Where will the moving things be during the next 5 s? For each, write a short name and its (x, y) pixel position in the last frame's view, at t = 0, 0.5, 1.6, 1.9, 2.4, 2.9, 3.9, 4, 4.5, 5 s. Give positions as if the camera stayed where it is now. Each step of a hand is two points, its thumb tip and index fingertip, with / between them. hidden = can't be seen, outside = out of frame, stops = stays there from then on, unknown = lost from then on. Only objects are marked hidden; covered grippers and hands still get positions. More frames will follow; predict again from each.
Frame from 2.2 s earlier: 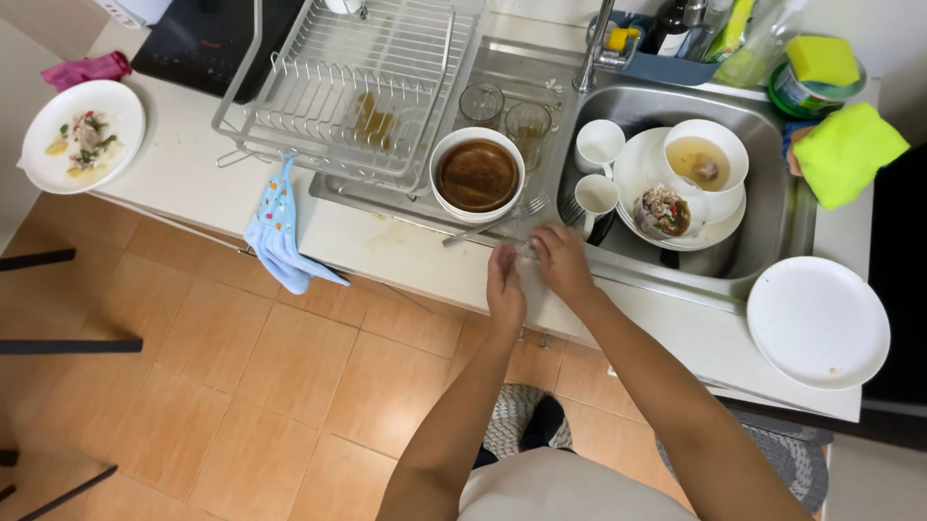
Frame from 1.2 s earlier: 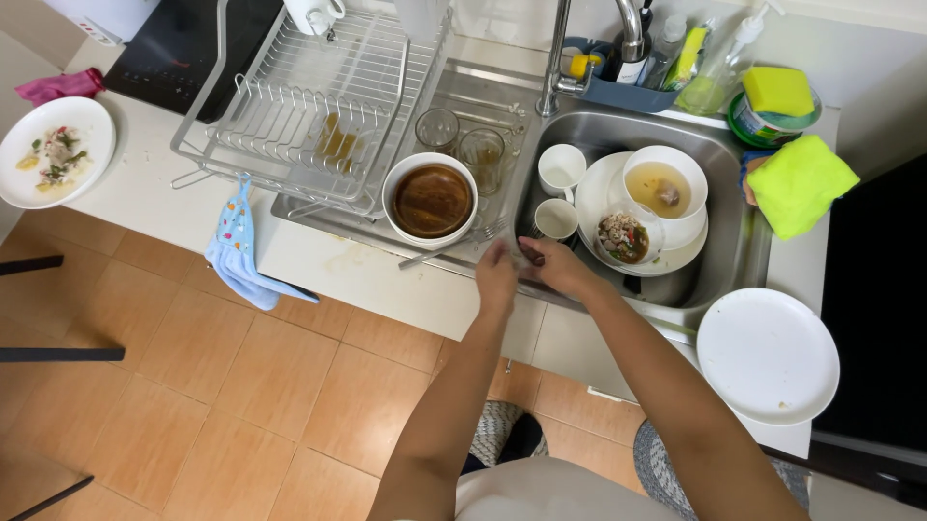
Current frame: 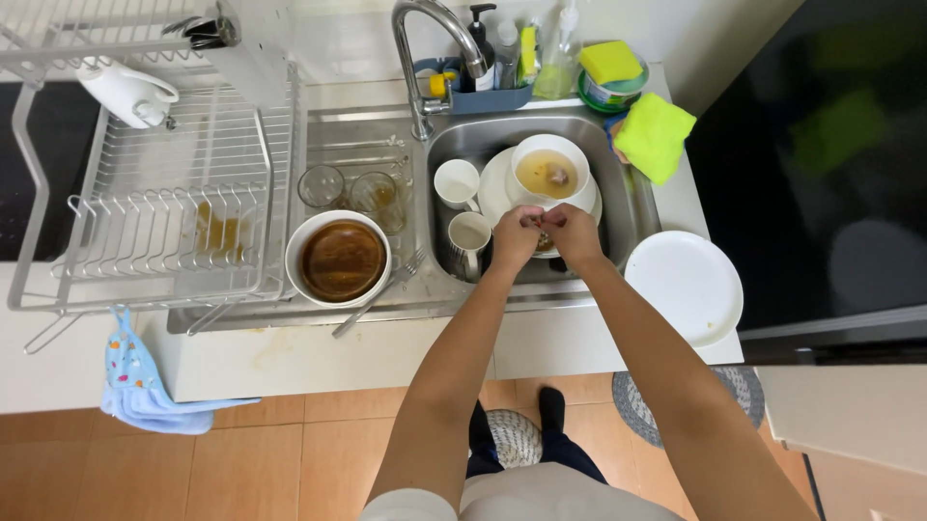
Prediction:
left hand: (532, 224)/(538, 211) (509, 231)/(511, 216) outside outside outside outside outside outside outside outside
right hand: (545, 225)/(547, 219) (522, 215)/(519, 210) (225, 491)/(222, 485) outside outside outside outside outside outside outside

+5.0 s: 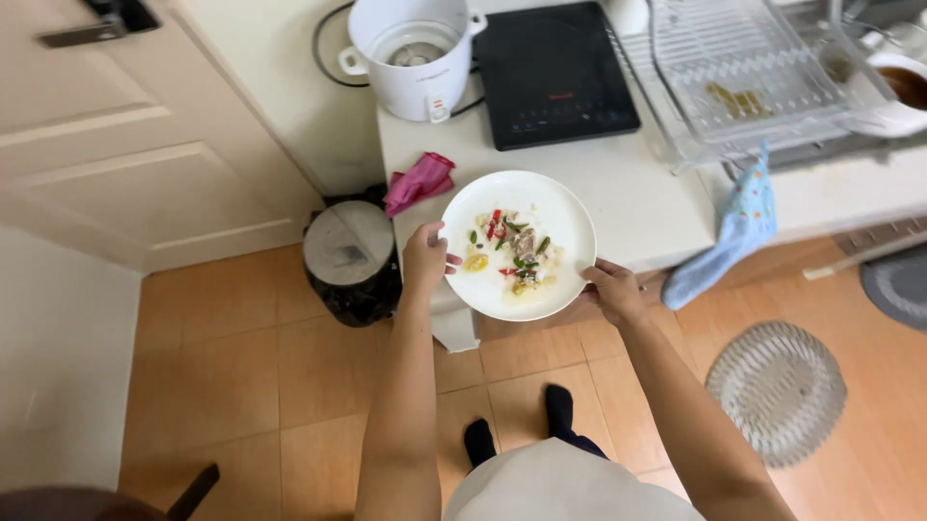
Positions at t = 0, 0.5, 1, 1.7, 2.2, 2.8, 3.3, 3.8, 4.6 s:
large white dinner plate: (517, 246) (693, 255) outside outside outside outside outside outside outside
metal fork: (896, 151) (896, 151) (896, 151) (896, 151) (896, 151) outside outside outside outside
left hand: (441, 241)/(442, 227) (605, 232)/(597, 218) (832, 286)/(818, 264) outside outside outside outside outside outside
right hand: (582, 268)/(577, 260) (739, 312)/(729, 305) outside outside outside outside outside outside outside

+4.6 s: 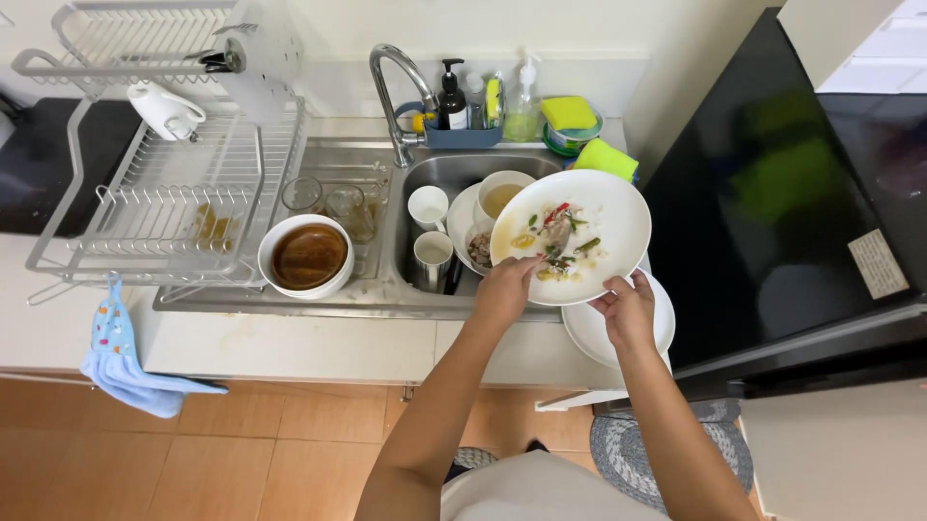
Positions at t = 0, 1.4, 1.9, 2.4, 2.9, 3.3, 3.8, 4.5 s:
large white dinner plate: (571, 237) (548, 239) (548, 240) (540, 244) (531, 241) (532, 239) (536, 238) (548, 229)
metal fork: (547, 253) (526, 251) (511, 242) (519, 233) (509, 253) (541, 266) (539, 245) (499, 259)
left hand: (533, 270)/(542, 260) (497, 277)/(504, 264) (493, 277)/(500, 257) (501, 273)/(508, 245) (491, 293)/(498, 269) (513, 305)/(527, 279) (515, 282)/(526, 260) (486, 299)/(495, 276)
right hand: (610, 281)/(618, 265) (577, 277)/(589, 263) (585, 279)/(592, 258) (579, 280)/(585, 260) (572, 276)/(578, 258) (572, 274)/(577, 258) (575, 275)/(580, 259) (582, 267)/(591, 251)

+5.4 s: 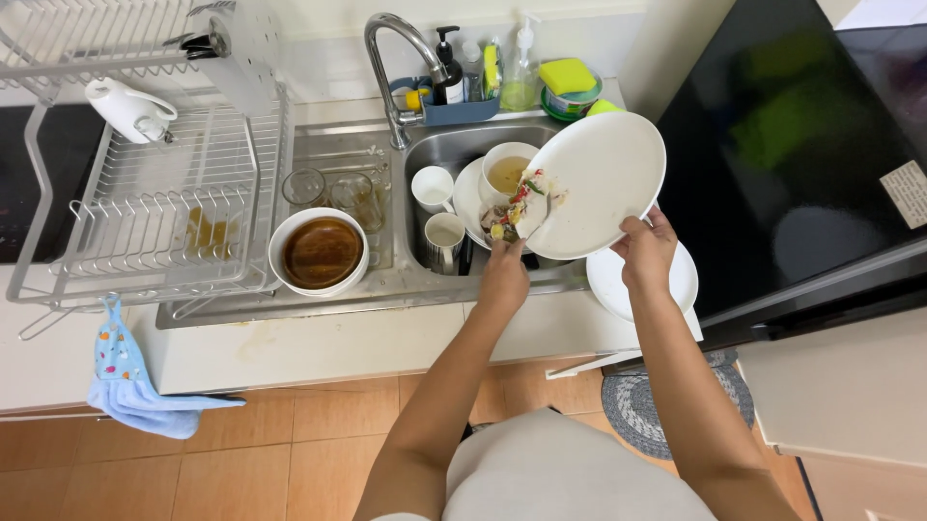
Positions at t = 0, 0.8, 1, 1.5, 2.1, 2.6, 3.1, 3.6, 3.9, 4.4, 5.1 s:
large white dinner plate: (589, 185) (584, 191) (583, 192) (575, 193) (572, 196) (567, 202) (574, 193) (571, 192) (571, 192) (560, 191) (571, 190)
metal fork: (539, 220) (526, 215) (510, 217) (484, 235) (494, 218) (518, 211) (502, 208) (521, 184) (512, 212) (520, 215) (505, 210)
left hand: (517, 261)/(523, 240) (515, 258)/(518, 232) (504, 259)/(505, 232) (489, 269)/(487, 240) (491, 265)/(491, 232) (497, 256)/(500, 228) (483, 257)/(487, 228) (504, 228)/(509, 203) (498, 256)/(499, 232) (499, 261)/(503, 237) (478, 249)/(485, 226)
right hand: (627, 221)/(633, 202) (625, 225)/(629, 204) (625, 225)/(629, 204) (617, 225)/(622, 204) (616, 230)/(621, 208) (607, 238)/(615, 215) (620, 222)/(621, 201) (621, 217)/(620, 196) (620, 219)/(619, 195) (605, 221)/(610, 199) (611, 225)/(619, 202)

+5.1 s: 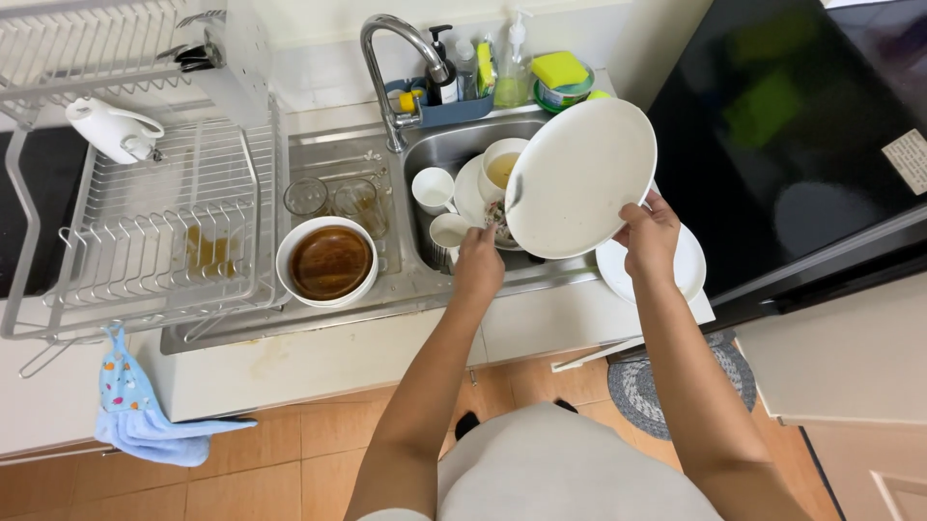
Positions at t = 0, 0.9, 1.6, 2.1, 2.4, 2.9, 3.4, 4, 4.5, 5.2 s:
large white dinner plate: (581, 178) (581, 153) (587, 152) (538, 213) (505, 251) (539, 283) (555, 264) (523, 265) (581, 270) (624, 253)
small white plate: (652, 263) (652, 263) (652, 263) (652, 263) (652, 263) (652, 263) (652, 263) (639, 258) (629, 226) (626, 242)
metal fork: (508, 207) (528, 196) (520, 214) (401, 282) (382, 295) stops
left hand: (490, 247)/(494, 223) (513, 239)/(514, 215) (518, 268)/(512, 237) (412, 322)/(404, 298) (392, 335)/(384, 316) (467, 321)/(472, 320) (505, 316)/(508, 309) (506, 332)/(489, 316) (557, 323)/(544, 308) (593, 297)/(585, 286)
right hand: (625, 209)/(629, 186) (636, 174)/(636, 155) (642, 181)/(644, 159) (607, 232)/(603, 219) (569, 278)/(564, 268) (600, 335)/(589, 317) (672, 286)/(666, 282) (697, 265)/(694, 265) (693, 241)/(688, 240) (682, 252)/(674, 255)

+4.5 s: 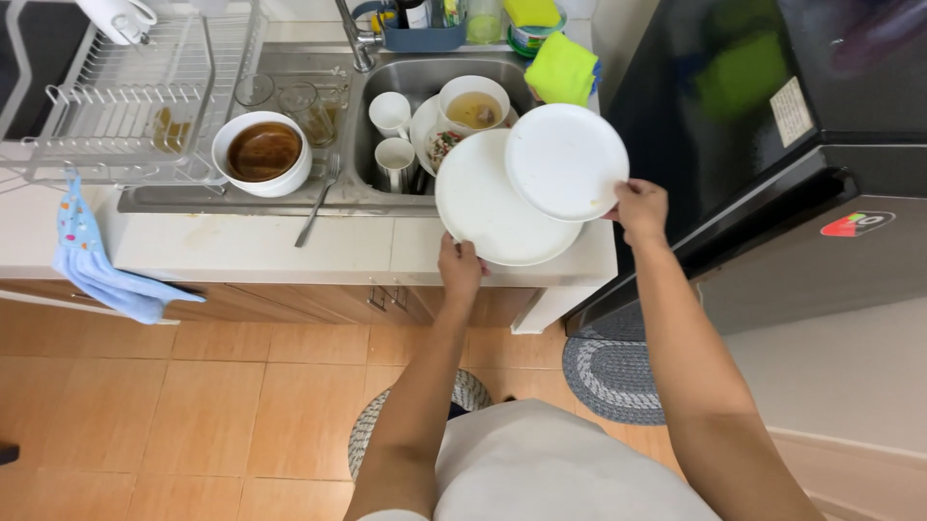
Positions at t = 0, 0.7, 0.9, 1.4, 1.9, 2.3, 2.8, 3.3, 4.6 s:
large white dinner plate: (508, 198) (559, 189) (564, 192) (561, 193) (558, 201) stops
small white plate: (566, 162) (563, 179) (561, 185) (561, 189) (557, 199) stops
white soup bowl with broth: (474, 107) (474, 107) (474, 107) (474, 107) (474, 107) (474, 107) (474, 107) (474, 100) (379, 84)
left hand: (465, 241)/(460, 227) (510, 224)/(509, 214) (512, 225)/(511, 224) (504, 230)/(509, 227) (434, 212)/(439, 207) (381, 195)/(386, 185) (376, 169)/(384, 167) (442, 100)/(436, 98) (369, 107)/(355, 96)
right hand: (620, 182)/(619, 182) (610, 193)/(605, 197) (610, 197)/(606, 200) (605, 203)/(612, 198) (528, 190)/(528, 173) (423, 203)/(421, 195) (440, 149)/(447, 148) (498, 103)/(498, 100) (388, 100)/(376, 78)

